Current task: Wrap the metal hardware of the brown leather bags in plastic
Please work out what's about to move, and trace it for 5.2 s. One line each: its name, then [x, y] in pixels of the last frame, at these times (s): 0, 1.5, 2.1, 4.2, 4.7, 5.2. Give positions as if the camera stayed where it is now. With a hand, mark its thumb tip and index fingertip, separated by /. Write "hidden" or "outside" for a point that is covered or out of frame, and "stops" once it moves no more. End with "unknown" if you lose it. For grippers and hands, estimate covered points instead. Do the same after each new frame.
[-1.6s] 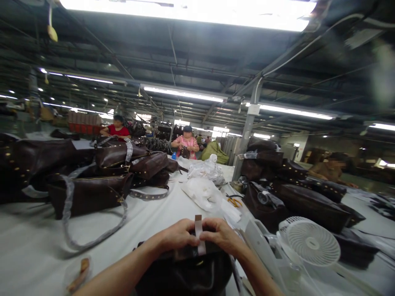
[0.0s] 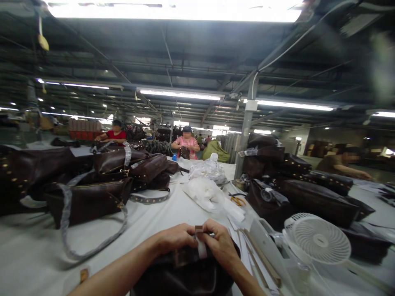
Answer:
brown leather bag with bundled strap: [184, 273] [180, 288] [184, 281] hidden hidden [202, 276]
right hand: [200, 233]/[204, 241] [201, 252]/[200, 250] [244, 232]/[239, 222] [314, 275]/[313, 280] [311, 270]/[310, 274] [320, 284]/[325, 295]

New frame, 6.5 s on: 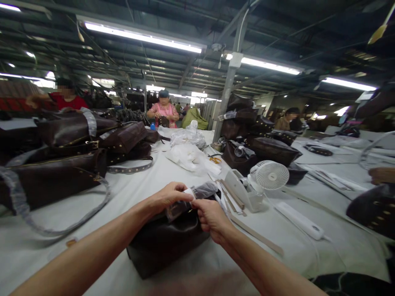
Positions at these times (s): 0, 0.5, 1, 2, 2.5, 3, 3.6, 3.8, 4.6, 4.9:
brown leather bag with bundled strap: [168, 236] [170, 239] [168, 242] [170, 237] [169, 235] [166, 237] [166, 237] [159, 237] stops
white paper strip: [189, 195] [190, 197] [187, 198] [188, 196] [186, 192] [183, 192] [184, 188] [176, 187] [179, 190] [181, 193]
left hand: [192, 200]/[191, 199] [191, 200]/[189, 198] [188, 199]/[187, 198] [189, 199]/[187, 198] [186, 193]/[185, 195] [185, 193]/[184, 195] [184, 190]/[184, 191] [179, 186]/[178, 189] [183, 190]/[180, 191] [183, 194]/[182, 194]
right hand: [192, 204]/[196, 207] [197, 207]/[204, 206] [196, 209]/[192, 207] [198, 203]/[199, 203] [210, 204]/[203, 208] [195, 208]/[199, 217] [195, 201]/[197, 209] [189, 198]/[189, 206] [189, 198]/[187, 199] [189, 196]/[189, 200]

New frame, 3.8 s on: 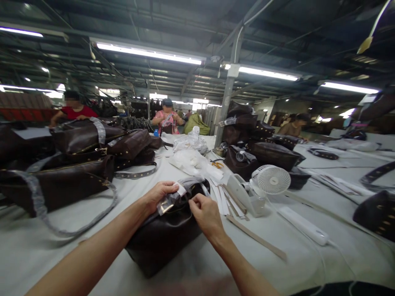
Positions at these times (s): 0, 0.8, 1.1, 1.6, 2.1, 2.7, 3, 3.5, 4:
brown leather bag with bundled strap: [164, 236] [167, 237] [166, 239] [172, 239] [175, 236] [183, 235] [185, 233] [191, 228] [184, 230]
white paper strip: [180, 189] [183, 193] [184, 196] [192, 196] [195, 194] [198, 197] stops
left hand: [182, 189]/[182, 192] [186, 192]/[184, 194] [187, 196]/[186, 197] [194, 200]/[190, 202] [194, 188]/[191, 189] [159, 218]/[165, 209] [163, 213]/[159, 200] [175, 229]/[173, 195] [178, 220]/[173, 181]
right hand: [192, 201]/[192, 208] [192, 200]/[190, 201] [192, 198]/[192, 202] [196, 198]/[206, 215] [198, 195]/[203, 209] [219, 205]/[211, 210] [207, 203]/[200, 179] [204, 212]/[193, 179] [207, 210]/[196, 183]

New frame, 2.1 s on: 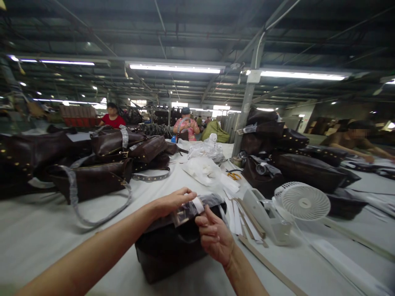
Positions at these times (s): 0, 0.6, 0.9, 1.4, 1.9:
brown leather bag with bundled strap: [175, 245] [183, 246] [185, 244] [192, 240] [186, 241]
left hand: [198, 197]/[196, 198] [162, 223]/[169, 215] [166, 219]/[164, 205] [175, 237]/[176, 202] [181, 229]/[180, 188]
right hand: [203, 206]/[206, 222] [222, 221]/[215, 225] [212, 217]/[207, 189] [208, 226]/[201, 188] [212, 224]/[203, 193]

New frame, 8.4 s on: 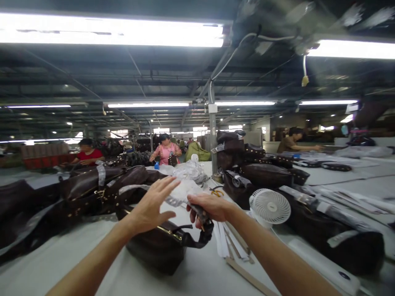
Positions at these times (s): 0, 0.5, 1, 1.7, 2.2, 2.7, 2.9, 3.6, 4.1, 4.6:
brown leather bag with long looped strap: [156, 245] [139, 244] [134, 273] [163, 272] [162, 268] [163, 265] [162, 263] [163, 259] stops
left hand: [172, 209]/[177, 183] [164, 212]/[173, 208] [183, 269]/[190, 256] outside/[217, 280] outside [193, 286]/[197, 284] [188, 284]/[193, 281] [177, 271]/[177, 282] [188, 292]/[190, 277] outside
right hand: [185, 196]/[188, 211] [188, 258]/[179, 242] [212, 249]/[203, 236] outside outside [207, 279]/[194, 270] outside/[191, 282] outside outside outside

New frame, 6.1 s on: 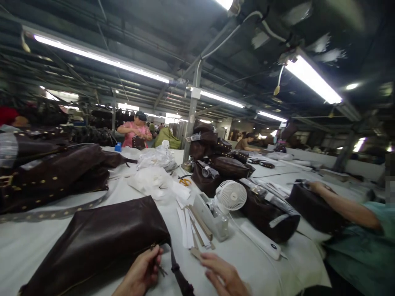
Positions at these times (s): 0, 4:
right hand: [209, 271]/[201, 260] [170, 183]/[171, 181]

